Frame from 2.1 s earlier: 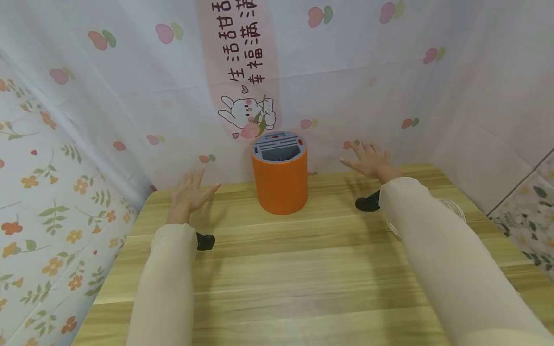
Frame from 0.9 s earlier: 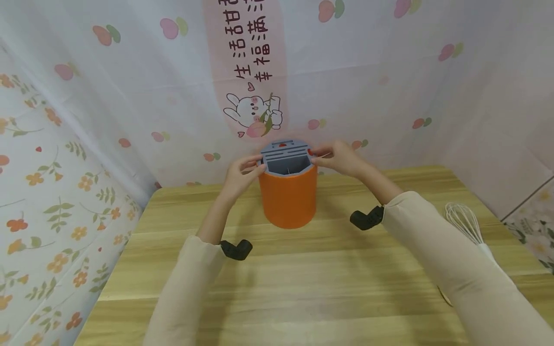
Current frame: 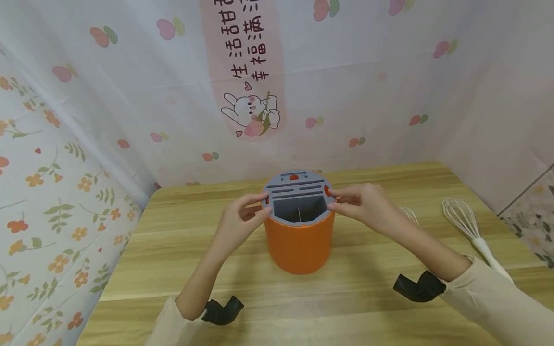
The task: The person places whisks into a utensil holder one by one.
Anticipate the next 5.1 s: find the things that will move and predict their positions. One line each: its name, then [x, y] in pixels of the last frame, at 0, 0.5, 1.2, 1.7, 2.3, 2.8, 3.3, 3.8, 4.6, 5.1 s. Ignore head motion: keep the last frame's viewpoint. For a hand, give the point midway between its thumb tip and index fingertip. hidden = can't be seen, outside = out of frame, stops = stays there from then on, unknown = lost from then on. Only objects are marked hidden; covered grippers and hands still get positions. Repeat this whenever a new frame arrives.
orange utensil holder with gray top: [299, 222] [302, 237] stops
white whisk: [417, 229] [417, 229] [417, 229] [417, 229] [417, 229] [432, 263] [428, 257] [424, 248] [361, 217] [301, 192]
left hand: [272, 204] [275, 219] stops
right hand: [332, 201] [339, 217] [401, 198] [434, 235] [443, 270] [438, 271] unknown

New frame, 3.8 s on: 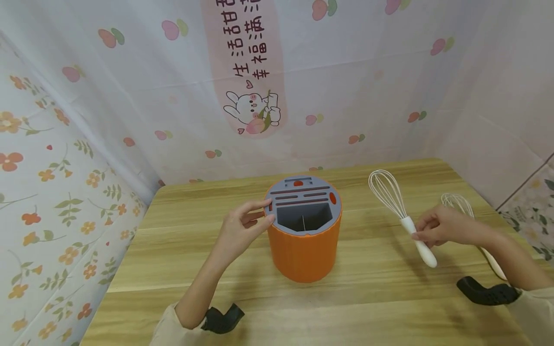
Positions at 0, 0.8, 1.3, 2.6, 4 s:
white whisk: [403, 218] [349, 194] [297, 180] [277, 210] [297, 220]
right hand: [419, 238] [373, 220] [324, 206] [292, 225] [319, 208]

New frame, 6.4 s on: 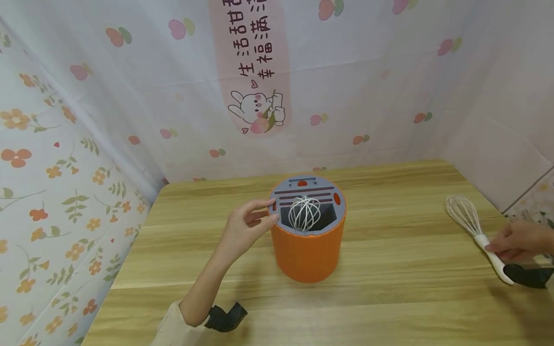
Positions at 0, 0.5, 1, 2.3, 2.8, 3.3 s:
white whisk: hidden hidden [451, 207] [322, 164] [317, 183] hidden

